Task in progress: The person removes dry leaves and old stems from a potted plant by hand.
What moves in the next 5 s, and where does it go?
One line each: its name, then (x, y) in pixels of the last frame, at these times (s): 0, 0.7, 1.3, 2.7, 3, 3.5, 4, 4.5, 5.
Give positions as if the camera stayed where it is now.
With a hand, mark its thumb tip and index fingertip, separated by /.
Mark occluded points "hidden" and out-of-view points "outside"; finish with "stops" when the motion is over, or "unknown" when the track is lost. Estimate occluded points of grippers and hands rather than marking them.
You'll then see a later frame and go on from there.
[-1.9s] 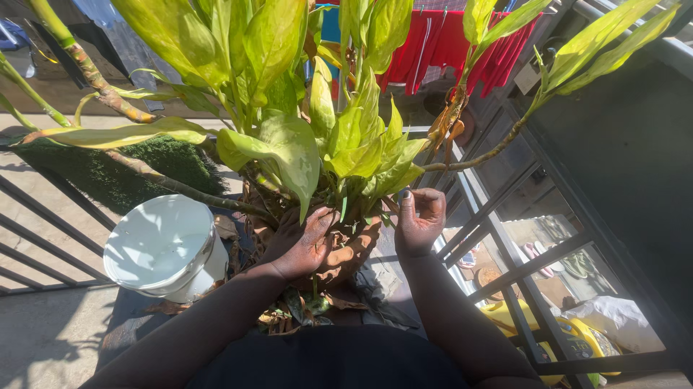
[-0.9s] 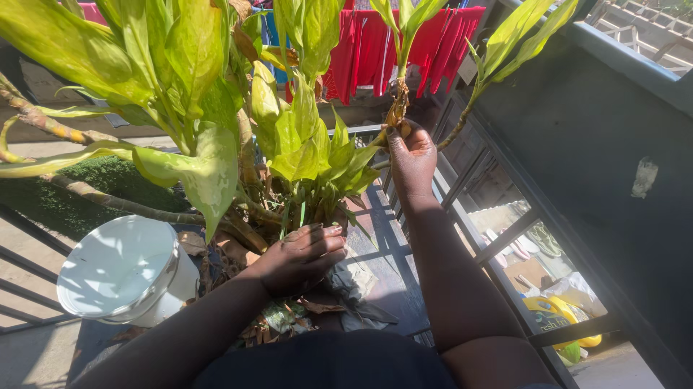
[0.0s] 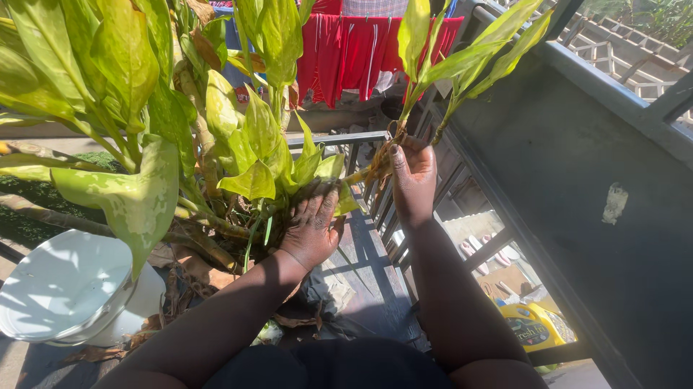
bunch of dry orange-brown leaves: (381, 162) (382, 163) (381, 158) (395, 161) (404, 172) (398, 183) (400, 181) (389, 186) (362, 244)
left hand: (334, 228)/(333, 190) (341, 204)/(350, 173) (340, 220)/(342, 187) (342, 215)/(346, 179) (342, 216)/(350, 184) (336, 220)/(342, 183) (334, 215)/(343, 183) (336, 217)/(344, 185) (342, 226)/(342, 194)
right hand: (395, 150)/(399, 142) (404, 142)/(403, 146) (390, 132)/(409, 131) (407, 134)/(400, 132) (414, 162)/(404, 156) (419, 160)/(413, 170) (398, 139)/(389, 127) (397, 142)/(388, 135) (372, 221)/(374, 231)

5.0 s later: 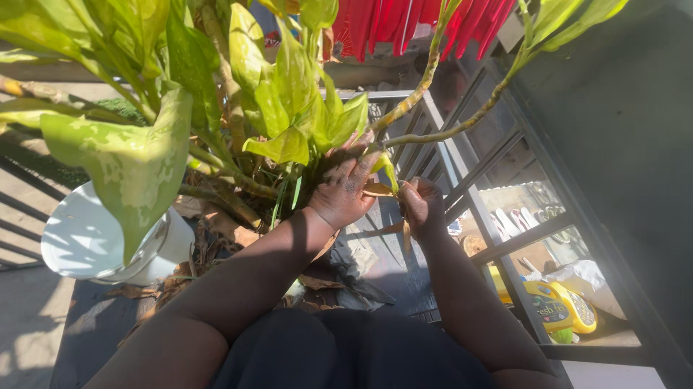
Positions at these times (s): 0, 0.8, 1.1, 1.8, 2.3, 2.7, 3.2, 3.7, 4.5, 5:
bunch of dry orange-brown leaves: (390, 205) (248, 255) (219, 265) hidden hidden hidden hidden hidden hidden hidden
left hand: (372, 186)/(377, 151) (272, 280)/(269, 254) (218, 278)/(223, 251) (267, 279)/(269, 253) (247, 242)/(251, 222) (248, 257)/(252, 251) (290, 273)/(275, 253) (296, 274)/(276, 259) (216, 273)/(204, 269) (266, 228)/(258, 233)
right hand: (405, 183)/(407, 194) (234, 268)/(249, 272) (230, 285)/(225, 261) (319, 202)/(321, 211) (318, 203)/(319, 207) (313, 203)/(319, 208) (312, 202)/(318, 208) (309, 205)/(316, 210) (309, 204)/(315, 211) (300, 221)/(296, 218)

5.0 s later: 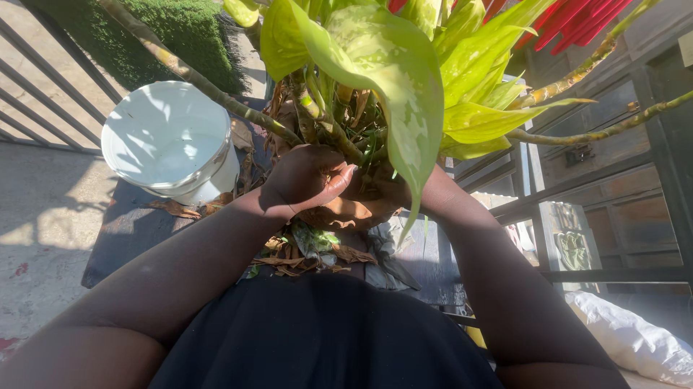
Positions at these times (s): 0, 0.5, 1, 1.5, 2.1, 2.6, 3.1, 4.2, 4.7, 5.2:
left hand: (352, 172)/(341, 174) (350, 168)/(338, 171) (352, 172)/(335, 176) (351, 168)/(332, 173) (351, 169)/(336, 175) (350, 169)/(336, 172) (351, 169)/(337, 172) (346, 168)/(347, 156) (347, 161)/(331, 165) (345, 160)/(331, 164)
right hand: (375, 173)/(369, 169) (365, 186)/(364, 184) (369, 177)/(374, 175) (355, 195)/(356, 192) (372, 182)/(373, 175) (407, 165)/(402, 157) (392, 185)/(395, 162) (446, 154)/(444, 152) (430, 157)/(430, 152) (431, 174)/(436, 176)

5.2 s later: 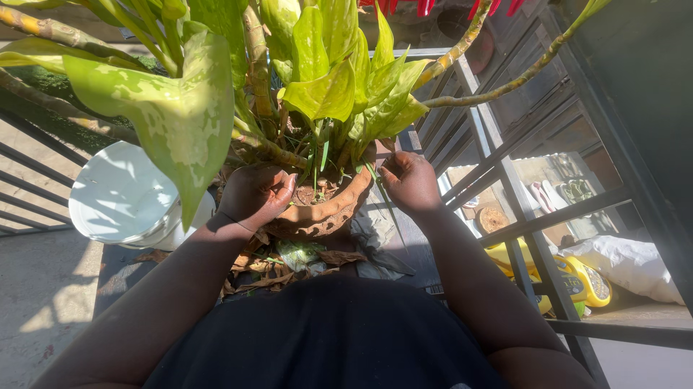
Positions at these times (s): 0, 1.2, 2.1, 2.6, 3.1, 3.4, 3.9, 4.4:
leafy plant in terracotta pot: (301, 149) (301, 149) (301, 149) (296, 164) (307, 158) (317, 158) (328, 157) (333, 140)
thin green leaf blade: (324, 156) hidden (237, 245) hidden hidden hidden hidden hidden
left hand: (294, 178)/(282, 185) (299, 184)/(286, 189) (225, 259)/(221, 252) (243, 205)/(234, 183) (258, 183)/(266, 187) (293, 207)/(294, 200) (269, 207)/(268, 199) (293, 187)/(294, 176)
right hand: (382, 170)/(388, 170) (331, 217)/(338, 222) (285, 230)/(309, 220) (301, 221)/(327, 220) (319, 221)/(332, 220) (364, 209)/(371, 201) (319, 206)/(335, 208) (364, 185)/(372, 188)

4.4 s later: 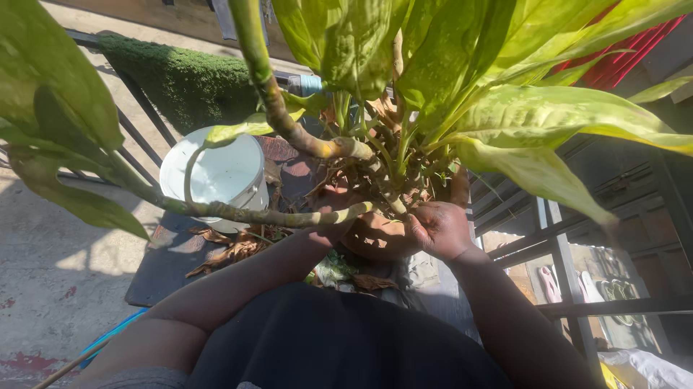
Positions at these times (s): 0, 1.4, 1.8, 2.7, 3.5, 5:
leafy plant in terracotta pot: (390, 173) (386, 162) (394, 158) (406, 148) (383, 149) (376, 161)
left hand: (343, 203)/(347, 193) (321, 174)/(317, 169) (324, 174)/(319, 170) (334, 159)/(334, 158) (354, 148)/(356, 151) (338, 190)/(338, 187)
right hand: (411, 220)/(417, 224) (384, 213)/(395, 214) (404, 206)/(418, 204) (425, 199)/(434, 195) (427, 177)/(426, 165) (403, 197)/(412, 180)

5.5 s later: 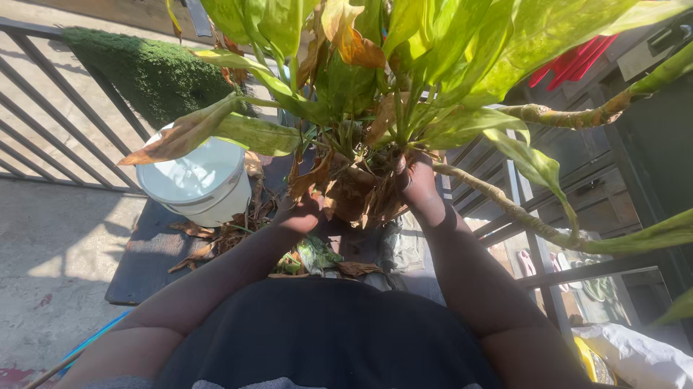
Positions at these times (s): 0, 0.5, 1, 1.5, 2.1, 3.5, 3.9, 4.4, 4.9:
clump of withered brown leaves: (381, 200) (381, 200) (381, 200) (409, 191) (388, 201) hidden (300, 216) (269, 240) (269, 240)
left hand: (309, 183)/(315, 180) (308, 225)/(308, 221) (372, 196)/(361, 192) (398, 169)/(393, 171) (376, 185)/(371, 170) (352, 195)/(341, 189) (306, 226)/(300, 223) (300, 182)/(302, 177) (263, 277)/(250, 232)
right hand: (394, 156)/(396, 152) (399, 140)/(386, 148) (405, 142)/(391, 140) (405, 147)/(393, 134) (401, 137)/(386, 142) (402, 138)/(385, 152) (404, 139)/(383, 145) (397, 139)/(377, 145) (411, 149)/(404, 155)

